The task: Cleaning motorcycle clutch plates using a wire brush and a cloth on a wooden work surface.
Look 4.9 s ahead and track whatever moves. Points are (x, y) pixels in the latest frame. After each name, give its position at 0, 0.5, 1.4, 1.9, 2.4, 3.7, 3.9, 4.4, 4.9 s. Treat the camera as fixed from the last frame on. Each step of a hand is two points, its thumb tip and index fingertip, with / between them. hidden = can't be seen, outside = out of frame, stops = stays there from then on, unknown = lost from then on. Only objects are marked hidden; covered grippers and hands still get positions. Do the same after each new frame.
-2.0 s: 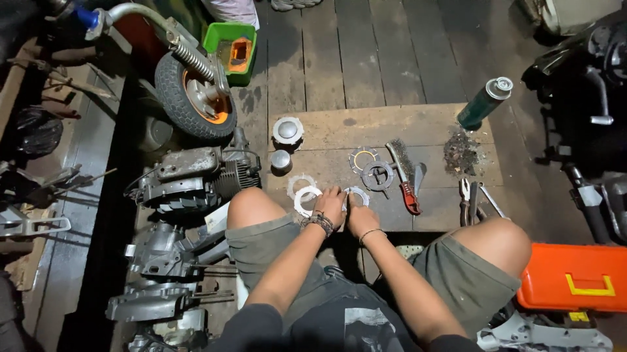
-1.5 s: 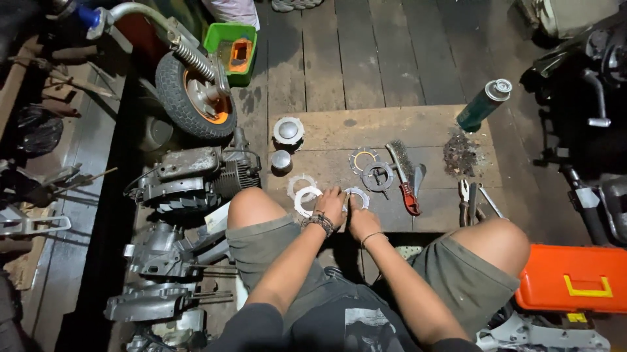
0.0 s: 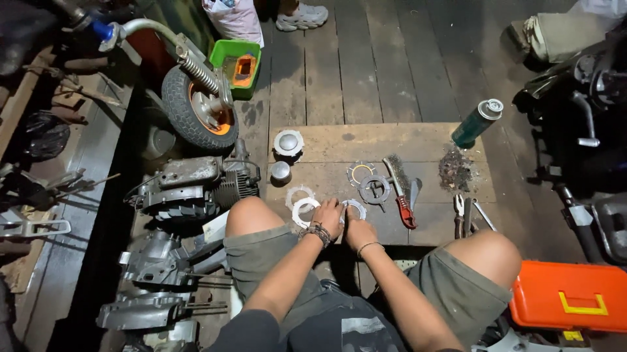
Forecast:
toothed clutch plate with one brown face: (353, 211) (353, 212) (354, 212) (353, 211) (354, 212) (351, 211) (350, 210) (351, 209) (372, 152)
dark-handled screwdriver: (347, 211) (346, 212) (348, 213) (347, 211) (347, 211) (347, 214) (348, 213) (351, 207) (373, 161)
left hand: (341, 224)/(341, 205) (340, 224)/(341, 205) (341, 225)/(342, 206) (341, 224)/(342, 205) (342, 225)/(342, 206) (344, 206)/(337, 199) (344, 206)/(336, 196) (347, 199)/(343, 197) (360, 141)/(365, 131)
right hand: (350, 229)/(350, 208) (350, 227)/(350, 206) (351, 231)/(351, 209) (351, 227)/(350, 206) (350, 228)/(351, 207) (349, 233)/(348, 212) (348, 229)/(350, 209) (355, 223)/(353, 201) (377, 194)/(375, 160)

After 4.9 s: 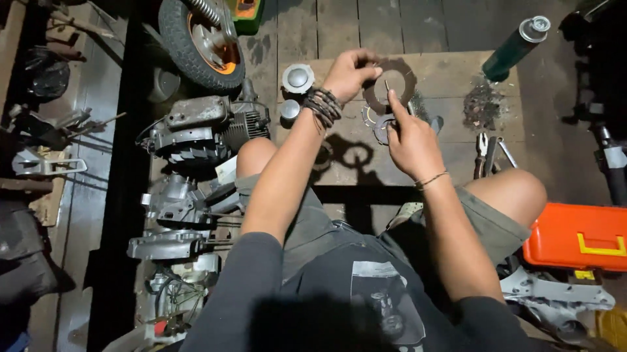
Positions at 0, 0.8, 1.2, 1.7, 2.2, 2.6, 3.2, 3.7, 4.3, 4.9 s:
toothed clutch plate with one brown face: (389, 85) (412, 87) (402, 102) (366, 150) (372, 146) (372, 151) (372, 153) (370, 158) stops
dark-handled screwdriver: (390, 94) (472, 61) (458, 83) (387, 138) (369, 146) (367, 152) (367, 154) (365, 157) stops
left hand: (376, 73)/(382, 61) (380, 73)/(388, 66) (379, 88)/(383, 75) (358, 144)/(354, 140) (361, 142)/(360, 136) (361, 145)/(362, 142) (360, 151)/(364, 142) (357, 159)/(364, 146) stops
right hand: (392, 131)/(391, 92) (444, 85)/(490, 32) (432, 101)/(473, 58) (384, 158)/(390, 136) (374, 161)/(370, 140) (370, 168)/(371, 147) (368, 172)/(369, 151) (368, 174)/(367, 154) (363, 177)/(366, 154) (365, 178)/(366, 157)

